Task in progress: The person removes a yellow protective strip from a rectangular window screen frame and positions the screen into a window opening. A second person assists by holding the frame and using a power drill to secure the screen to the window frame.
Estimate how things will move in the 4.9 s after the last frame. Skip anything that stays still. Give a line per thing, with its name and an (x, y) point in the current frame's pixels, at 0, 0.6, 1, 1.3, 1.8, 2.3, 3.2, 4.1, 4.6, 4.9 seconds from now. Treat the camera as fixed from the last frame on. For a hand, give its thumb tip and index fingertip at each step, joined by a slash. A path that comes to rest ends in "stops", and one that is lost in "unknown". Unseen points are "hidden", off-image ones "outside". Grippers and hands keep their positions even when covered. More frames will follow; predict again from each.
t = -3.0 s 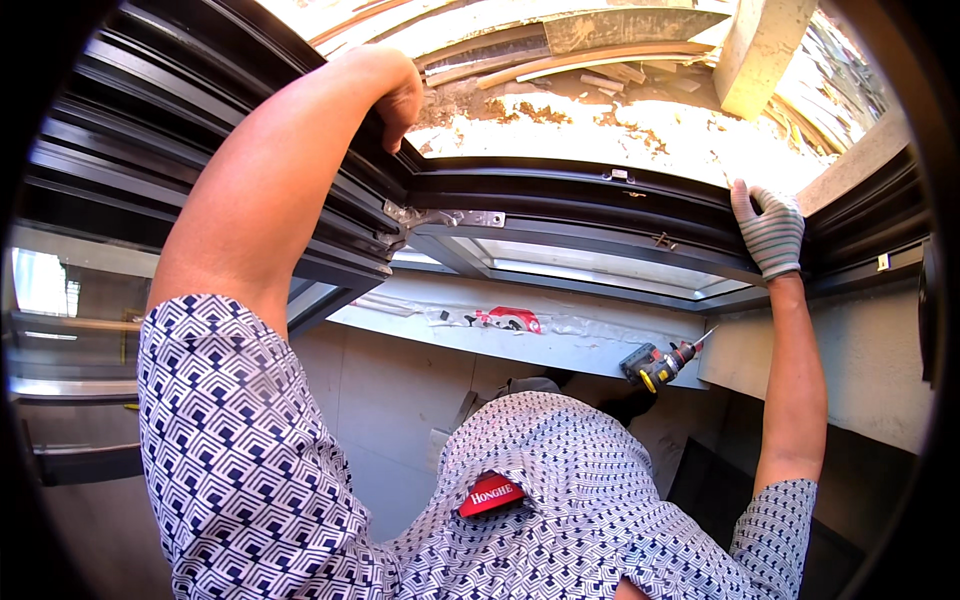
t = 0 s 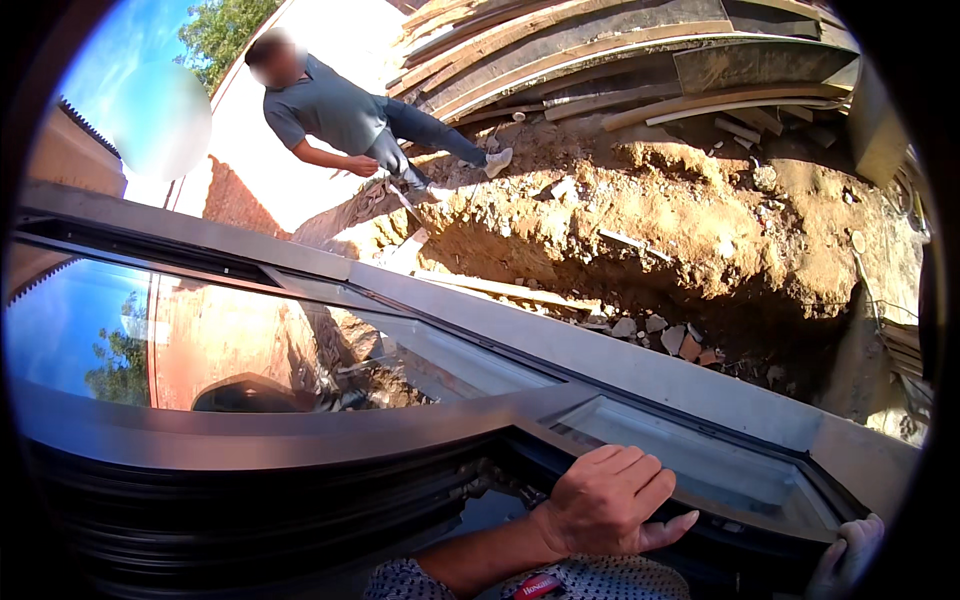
left hand: (689, 508)/(664, 480) (687, 483)/(654, 465) (670, 438)/(641, 430) (658, 414)/(623, 404) (661, 409)/(615, 400) (667, 417)/(629, 402) (712, 433)/(666, 411) (731, 450)/(699, 406) (723, 444)/(681, 421) (719, 439)/(673, 418)
right hand: (846, 524)/(847, 516) (842, 513)/(841, 527) (835, 496)/(840, 500) (832, 485)/(838, 486) (839, 483)/(842, 473) (839, 482)/(844, 478) (860, 471)/(862, 468) (878, 456)/(875, 468) (867, 465)/(868, 468) (865, 471)/(864, 473)

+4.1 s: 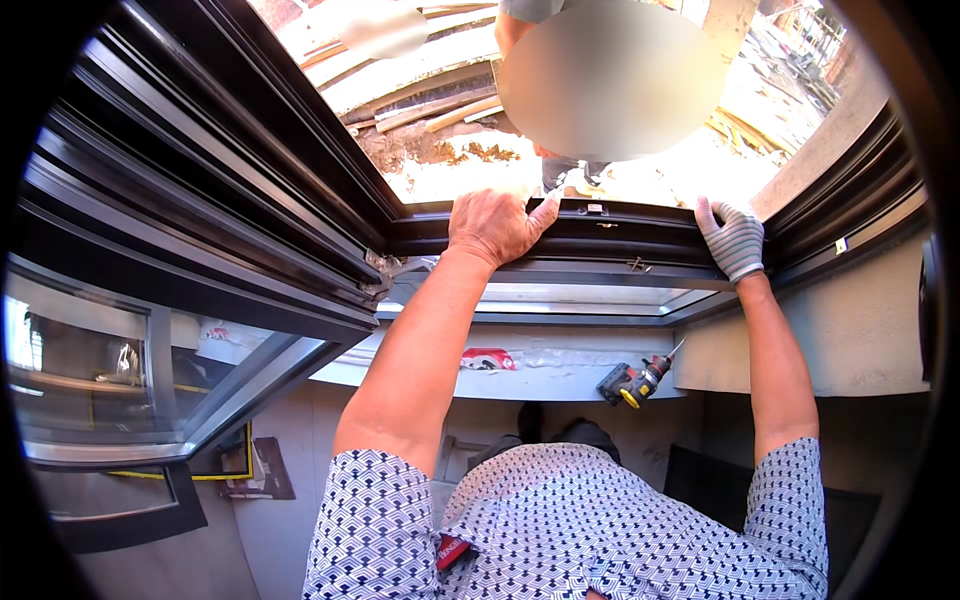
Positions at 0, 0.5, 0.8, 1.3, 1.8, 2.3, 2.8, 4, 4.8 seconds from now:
left hand: (558, 200)/(525, 201) (552, 202)/(517, 213) (546, 201)/(510, 213) (542, 200)/(509, 208) (540, 199)/(507, 206) (540, 196)/(507, 203) (541, 197)/(505, 205) (544, 203)/(506, 212) (535, 198)/(504, 203)

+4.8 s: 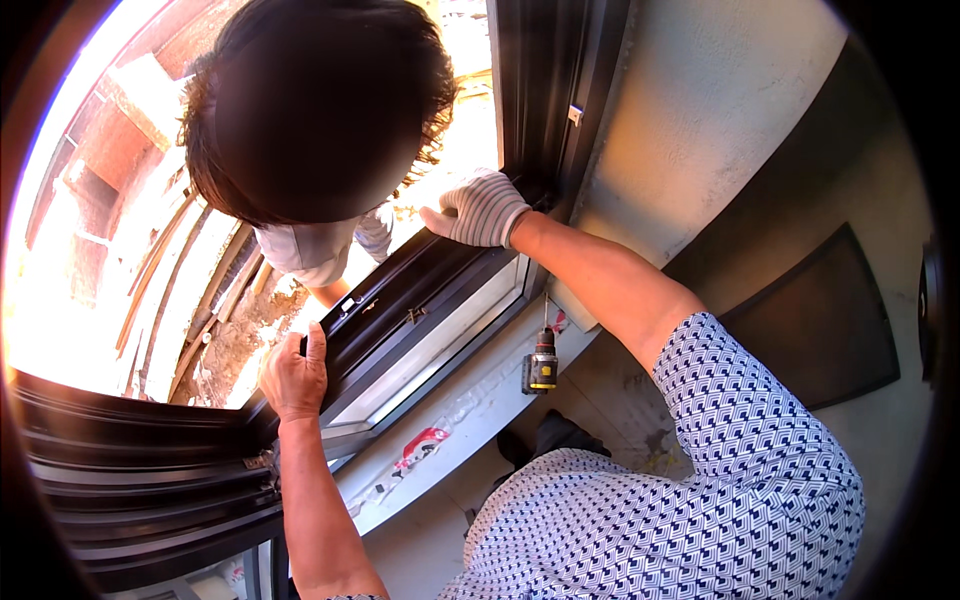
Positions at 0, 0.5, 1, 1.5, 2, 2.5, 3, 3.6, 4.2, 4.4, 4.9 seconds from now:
right hand: (427, 213)/(465, 218) (425, 214)/(460, 219) (424, 215)/(454, 216) (440, 197)/(460, 192) (496, 135)/(486, 129) (490, 159)/(474, 153) (502, 161)/(481, 148) (495, 158)/(481, 150) (484, 167)/(481, 158) (440, 205)/(456, 198) (430, 223)/(450, 225)

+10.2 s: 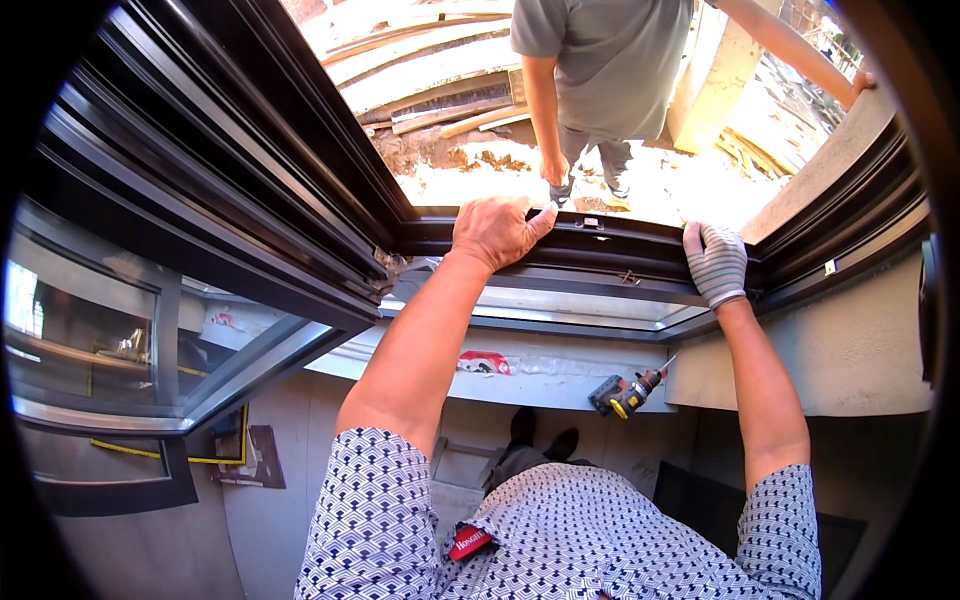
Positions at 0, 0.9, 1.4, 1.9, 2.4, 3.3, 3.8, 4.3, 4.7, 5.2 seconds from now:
left hand: (555, 210)/(528, 215) (541, 210)/(506, 216) (534, 208)/(504, 215) (560, 206)/(562, 195) unknown
right hand: (691, 224)/(696, 235) (672, 209)/(676, 237) (672, 208)/(677, 239) (673, 210)/(678, 239) (672, 208)/(677, 238) (672, 211)/(682, 233) (681, 212)/(691, 237) (676, 219)/(682, 219) (680, 211)/(691, 235) (682, 211)/(692, 234)

